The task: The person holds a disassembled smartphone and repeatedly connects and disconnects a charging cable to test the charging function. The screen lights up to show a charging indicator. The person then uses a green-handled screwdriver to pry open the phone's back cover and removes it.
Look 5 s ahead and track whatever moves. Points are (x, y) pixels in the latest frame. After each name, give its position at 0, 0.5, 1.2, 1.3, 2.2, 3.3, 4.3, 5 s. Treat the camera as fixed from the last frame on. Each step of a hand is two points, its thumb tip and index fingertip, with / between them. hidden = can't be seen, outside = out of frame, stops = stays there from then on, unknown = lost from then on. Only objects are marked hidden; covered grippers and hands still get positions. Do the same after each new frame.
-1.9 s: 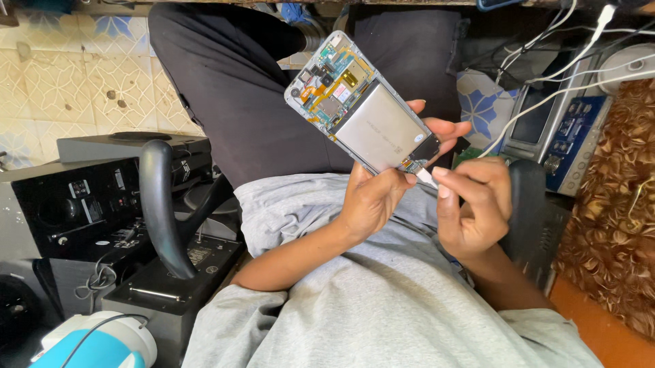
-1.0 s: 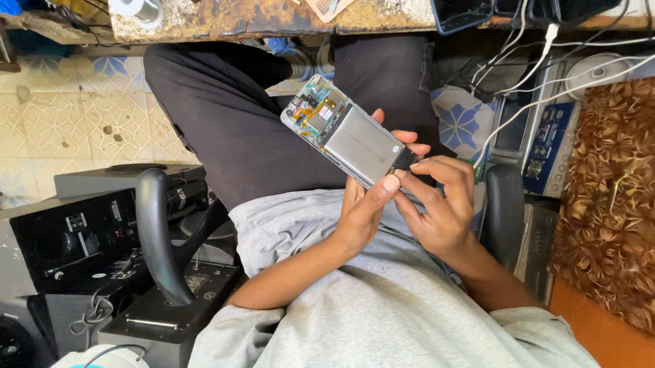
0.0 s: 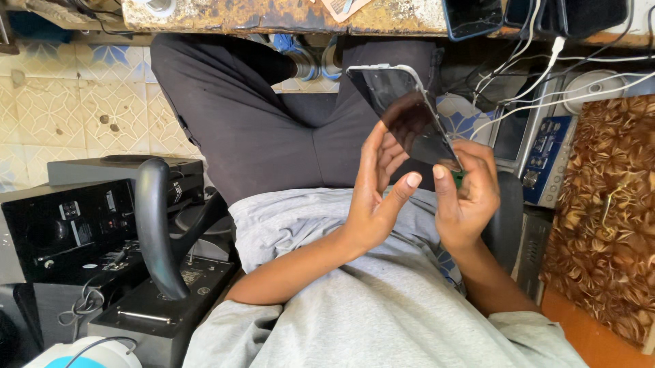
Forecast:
left hand: (417, 179)/(383, 119) (407, 174)/(386, 121) (406, 175)/(383, 123) (411, 174)/(385, 118) (410, 173)/(385, 119) (409, 174)/(383, 120) (406, 169)/(384, 117) (392, 154)/(391, 123)

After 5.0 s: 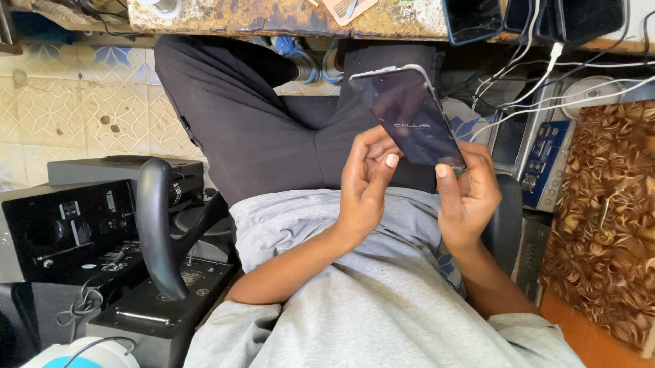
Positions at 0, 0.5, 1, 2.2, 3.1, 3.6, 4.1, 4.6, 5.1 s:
disassembled smartphone: (408, 117) (399, 116) (398, 112) stops
right hand: (442, 162)/(447, 157) (436, 160)/(436, 160) (433, 162)/(431, 163) stops

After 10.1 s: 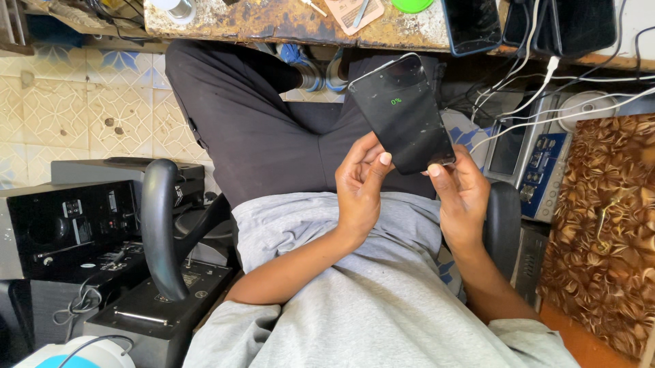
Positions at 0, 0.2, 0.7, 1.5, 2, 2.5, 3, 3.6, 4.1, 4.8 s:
disassembled smartphone: (401, 113) (400, 114) (400, 114) (378, 136) (354, 145) (353, 144) (351, 146) (354, 143) (353, 145) (334, 139)
white charging cable: (527, 124) (527, 124) (527, 125) (527, 127) (532, 121) (543, 106) (525, 97) (534, 100) (534, 102) (525, 104)
left hand: (387, 153)/(386, 128) (388, 152)/(387, 126) (387, 153)/(386, 128) (390, 179)/(382, 115) (407, 174)/(379, 108) (406, 170)/(382, 108) (406, 170)/(396, 120) (414, 173)/(403, 120) (410, 176)/(400, 126) (398, 165)/(382, 112)
right hand: (433, 165)/(429, 167) (431, 165)/(427, 167) (433, 165)/(429, 169) (408, 182)/(416, 168) (406, 180)/(409, 168) (406, 179)/(417, 163) (405, 171)/(411, 165) (409, 172)/(412, 165) stops

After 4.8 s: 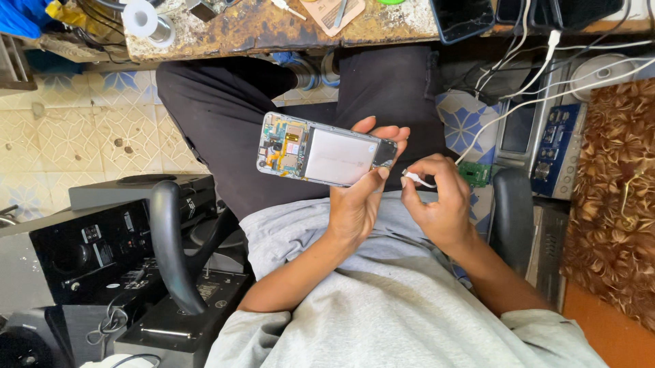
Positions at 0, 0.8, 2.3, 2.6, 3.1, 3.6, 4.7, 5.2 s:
disassembled smartphone: (325, 152) (238, 105) (163, 86) (168, 86) (182, 83) (199, 82) (190, 93) (197, 92)
white charging cable: (517, 106) (453, 100) (372, 96) stops
black phone housing frame: hidden outside outside outside outside outside (160, 86) (159, 85)
left hand: (393, 173)/(372, 119) (284, 128)/(267, 70) (122, 115)/(187, 50) (131, 110)/(192, 51) (151, 95)/(206, 52) (166, 98)/(204, 54) (150, 108)/(204, 63) (162, 114)/(218, 67)
right hand: (409, 173)/(412, 168) (324, 124)/(322, 119) outside outside outside (228, 86)/(203, 57) (232, 154)/(202, 137) (225, 151)/(199, 136)

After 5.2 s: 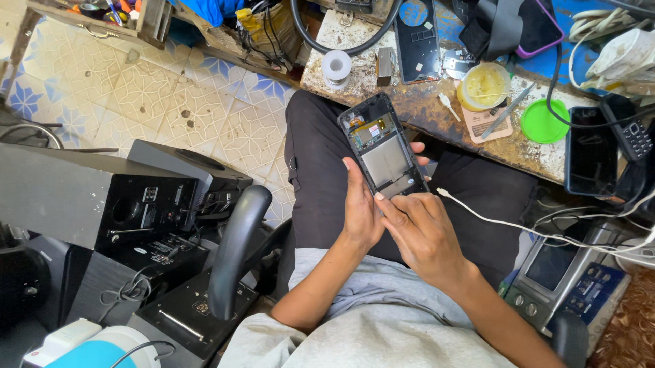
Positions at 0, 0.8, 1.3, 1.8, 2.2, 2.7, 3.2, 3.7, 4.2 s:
disassembled smartphone: (383, 156) (382, 159) (393, 166) (401, 172) (401, 174) (399, 174) (399, 171) (397, 170) (398, 164)
black phone housing frame: (385, 151) (383, 158) (395, 165) (403, 171) (405, 174) (404, 172) (401, 173) (398, 177) (436, 229)
left hand: (345, 160)/(410, 146) (374, 158)/(411, 134) (386, 166)/(430, 153) (387, 183)/(430, 159) (380, 178)/(432, 160) (375, 177)/(429, 160) (361, 166)/(433, 156) (359, 171)/(421, 152) (358, 165)/(432, 159)
right hand: (385, 214)/(378, 196) (425, 191)/(433, 168) (434, 184)/(419, 189) (443, 185)/(425, 197) (437, 193)/(434, 186) (435, 191)/(437, 187) (436, 193)/(439, 190) (437, 198)/(439, 197) (482, 225)/(474, 206)

